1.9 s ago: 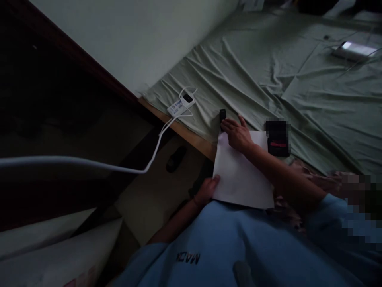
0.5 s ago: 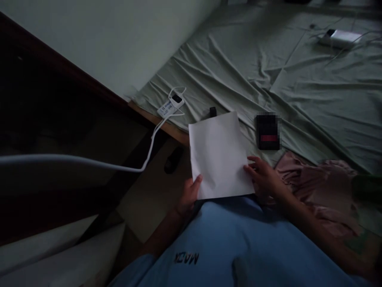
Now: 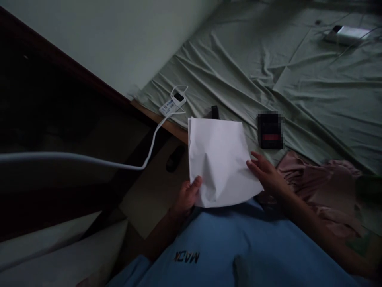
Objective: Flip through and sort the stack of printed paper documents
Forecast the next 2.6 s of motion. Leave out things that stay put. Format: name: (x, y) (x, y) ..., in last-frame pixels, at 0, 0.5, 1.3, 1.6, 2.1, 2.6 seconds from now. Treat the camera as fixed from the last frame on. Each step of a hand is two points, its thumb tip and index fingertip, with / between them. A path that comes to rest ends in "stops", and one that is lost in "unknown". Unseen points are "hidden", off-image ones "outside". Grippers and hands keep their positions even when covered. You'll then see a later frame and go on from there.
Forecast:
stack of white printed papers: (222, 162) (226, 154) (230, 156) (232, 158) (235, 156) (235, 149)
left hand: (202, 177)/(204, 188) (200, 180)/(205, 185) (207, 158)/(208, 157) (212, 157)/(213, 159) (214, 153)/(217, 156) (211, 148)/(211, 154)
right hand: (247, 160)/(248, 153) (256, 158)/(246, 158) (250, 159)/(247, 161) (252, 161)/(250, 161) (258, 156)/(258, 156) (258, 151)/(257, 151)

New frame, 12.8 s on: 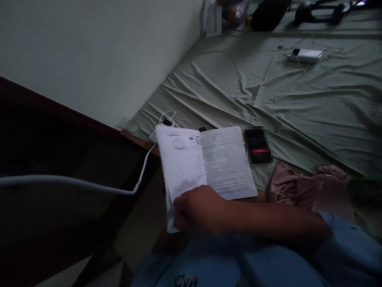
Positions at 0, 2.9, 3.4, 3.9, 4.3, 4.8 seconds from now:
stack of white printed papers: (204, 167) (201, 172) (223, 177) (220, 176) (224, 173) (212, 172)
right hand: (178, 217)/(185, 217) (287, 210)/(278, 202) (241, 172)/(241, 171) (241, 176)/(244, 173) (253, 174)/(254, 176) (281, 177)/(283, 177)

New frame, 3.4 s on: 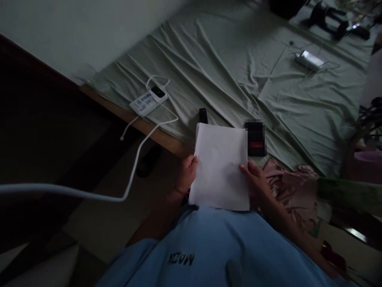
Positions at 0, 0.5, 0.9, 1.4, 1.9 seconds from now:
stack of white printed papers: (221, 167) (217, 165) (221, 163) (208, 160) (212, 160)
sheaf of white paper sheets: hidden hidden hidden (260, 161) (268, 157)
left hand: (200, 156)/(197, 165) (201, 166)/(202, 171) (198, 163)/(200, 167) (196, 165)/(194, 162) (191, 166)/(196, 162)
right hand: (242, 164)/(238, 163) (239, 167)/(240, 165) (248, 167)/(247, 168) (274, 171)/(273, 172) (269, 172)/(270, 173)

